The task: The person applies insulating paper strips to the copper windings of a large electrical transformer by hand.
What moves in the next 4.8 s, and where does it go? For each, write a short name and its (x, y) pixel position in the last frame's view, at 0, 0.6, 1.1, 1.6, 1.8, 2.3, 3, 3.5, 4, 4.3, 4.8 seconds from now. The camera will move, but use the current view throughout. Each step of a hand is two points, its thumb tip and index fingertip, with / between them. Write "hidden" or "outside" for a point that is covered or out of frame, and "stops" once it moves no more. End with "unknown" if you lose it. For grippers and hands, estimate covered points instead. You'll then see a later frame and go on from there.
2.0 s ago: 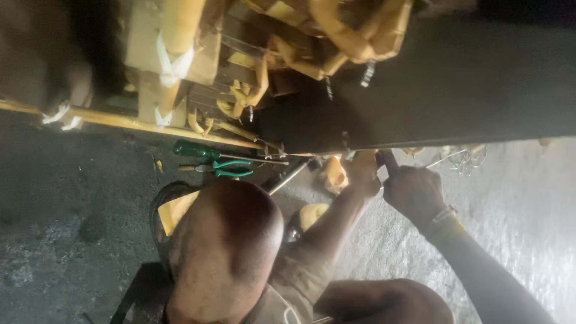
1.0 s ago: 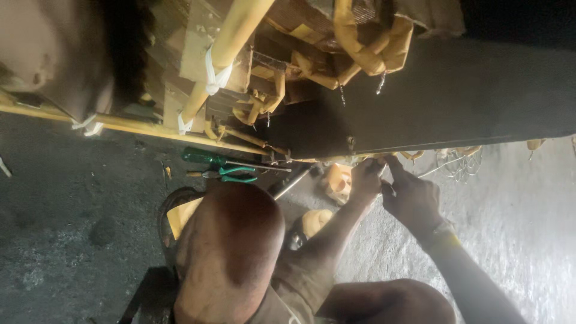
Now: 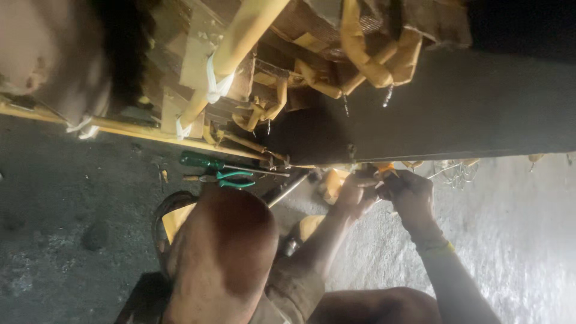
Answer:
short tan insulating paper strip: (384, 168) (377, 177) (366, 171) (355, 164) (354, 168) (356, 165) hidden hidden hidden hidden hidden
left hand: (379, 176)/(385, 164) (367, 166)/(374, 162) (373, 154)/(375, 155) (364, 157)/(369, 157) (367, 159)/(372, 158) (365, 161)/(367, 159) (371, 170)/(373, 160) (375, 170)/(374, 160) (362, 176)/(363, 159) (365, 176)/(366, 161) (375, 172)/(376, 178)
right hand: (390, 174)/(383, 174) (382, 193)/(382, 170) (391, 200)/(381, 161) (387, 188)/(377, 157) (382, 191)/(377, 165) (382, 181)/(377, 162) (370, 189)/(380, 181) (379, 176)/(386, 164) (377, 182)/(379, 152) (396, 185)/(400, 168) (383, 179)/(381, 169)

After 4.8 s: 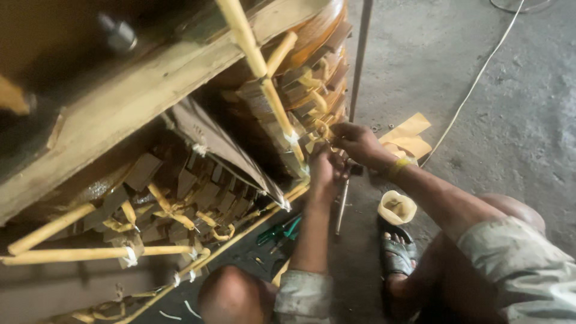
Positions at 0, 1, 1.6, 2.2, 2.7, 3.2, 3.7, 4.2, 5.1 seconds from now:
short tan insulating paper strip: hidden (341, 123) (344, 126) (343, 140) (321, 149) (304, 157) (305, 151) hidden hidden
left hand: (327, 143)/(335, 145) (328, 146)/(335, 156) (335, 150)/(326, 147) (326, 151)/(324, 149) (328, 150)/(334, 148) (322, 145)/(330, 146) (313, 154)/(319, 158) (328, 154)/(313, 143) (338, 153)/(323, 137)
right hand: (337, 142)/(333, 132) (355, 126)/(350, 130) (335, 136)/(333, 143) (337, 151)/(333, 150) (308, 155)/(315, 148) (329, 140)/(325, 142) (322, 147)/(326, 151) (317, 143)/(323, 148) (330, 159)/(333, 145)

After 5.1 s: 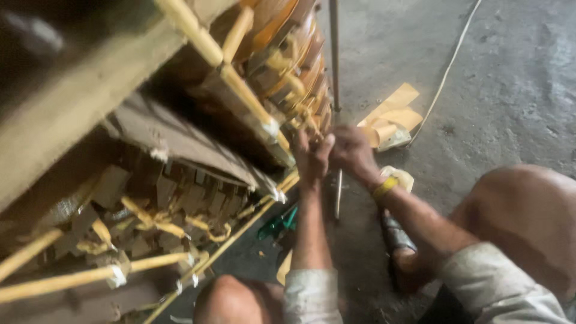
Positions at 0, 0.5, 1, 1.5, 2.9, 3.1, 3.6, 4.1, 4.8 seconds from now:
short tan insulating paper strip: hidden (321, 125) (314, 127) (333, 123) (318, 134) (323, 131) (321, 130) (310, 130) (327, 121)
left hand: (331, 135)/(314, 121) (322, 142)/(301, 117) (312, 141)/(318, 136) (322, 123)/(321, 117) (295, 135)/(311, 117) (301, 131)/(316, 117) (301, 128)/(313, 116) (296, 130)/(307, 121) (304, 120)/(317, 109)
right hand: (323, 142)/(325, 127) (322, 135)/(328, 117) (319, 135)/(324, 135) (337, 134)/(340, 136) (388, 179)/(391, 159) (354, 135)/(336, 129) (329, 119)/(307, 98) (347, 140)/(318, 141) (360, 146)/(335, 146)

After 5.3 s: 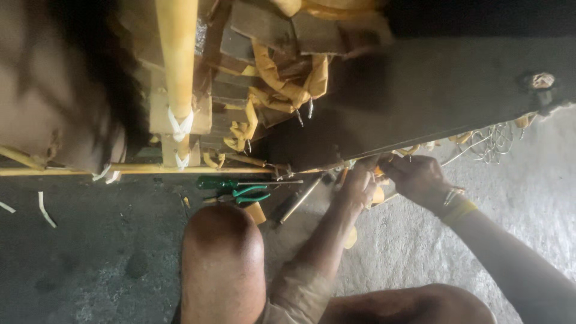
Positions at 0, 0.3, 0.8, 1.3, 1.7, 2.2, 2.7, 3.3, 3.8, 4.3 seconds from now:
left hand: (378, 151)/(386, 149) (369, 160)/(374, 153) (372, 154)/(371, 148) (365, 145)/(375, 141) (374, 148)/(376, 144) (364, 156)/(358, 144) (367, 152)/(374, 150) (368, 147)/(375, 151) (356, 142)/(362, 147) (367, 145)/(372, 155)
right hand: (398, 170)/(382, 162) (376, 169)/(376, 163) (378, 166)/(373, 161) (405, 159)/(386, 144) (398, 153)/(382, 144) (379, 153)/(373, 145) (377, 160)/(380, 152) (388, 168)/(391, 154) (354, 166)/(358, 144) (389, 202)/(393, 186)

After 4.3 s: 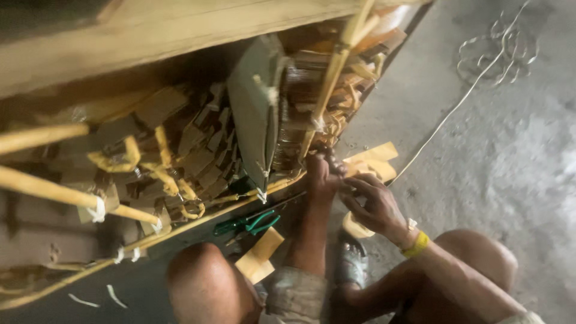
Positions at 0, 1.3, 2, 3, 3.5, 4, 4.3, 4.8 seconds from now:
long tan insulating paper strip: (261, 252) hidden (258, 254) (312, 239) (316, 226) (347, 229) (357, 221) (358, 219)
tan insulating paper strip: (262, 271) hidden (253, 285) (246, 268) (239, 292) (221, 254) (228, 256) (228, 256)
left hand: (316, 145)/(327, 151) (307, 154)/(319, 162) (250, 275)/(245, 259) (261, 260)/(252, 260) (268, 236)/(269, 238) (290, 256)/(281, 239) (300, 185)/(299, 169) (325, 148)/(317, 124)
right hand: (346, 196)/(346, 178) (375, 181)/(381, 165) (337, 200)/(331, 176) (360, 206)/(349, 201) (367, 186)/(365, 175) (363, 192)/(359, 176) (361, 191)/(351, 179) (360, 192)/(346, 186)

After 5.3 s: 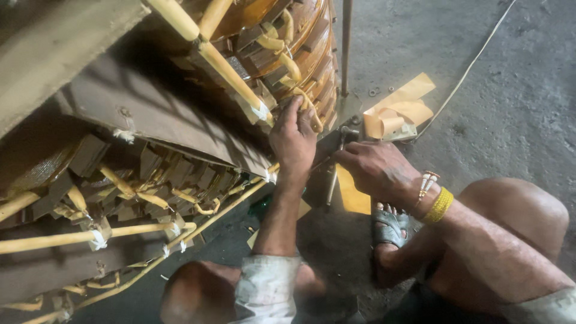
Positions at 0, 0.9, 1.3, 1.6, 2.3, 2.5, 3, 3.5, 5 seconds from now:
long tan insulating paper strip: (354, 189) (351, 191) (346, 200) (351, 206) (327, 212) (321, 203) (347, 234) (331, 233) (386, 224)
left hand: (308, 108)/(300, 96) (312, 105)/(293, 97) (305, 94)/(301, 96) (301, 93)/(294, 95) (334, 210)/(318, 180) (322, 213)/(321, 207) (325, 237)/(324, 232) (324, 240)/(324, 236) (323, 216)/(326, 210)
right hand: (352, 165)/(333, 159) (350, 164)/(332, 161) (342, 177)/(316, 172) (349, 177)/(326, 172) (329, 192)/(319, 183) (341, 178)/(330, 168) (310, 118)/(311, 109) (280, 92)/(289, 89) (463, 228)/(460, 216)

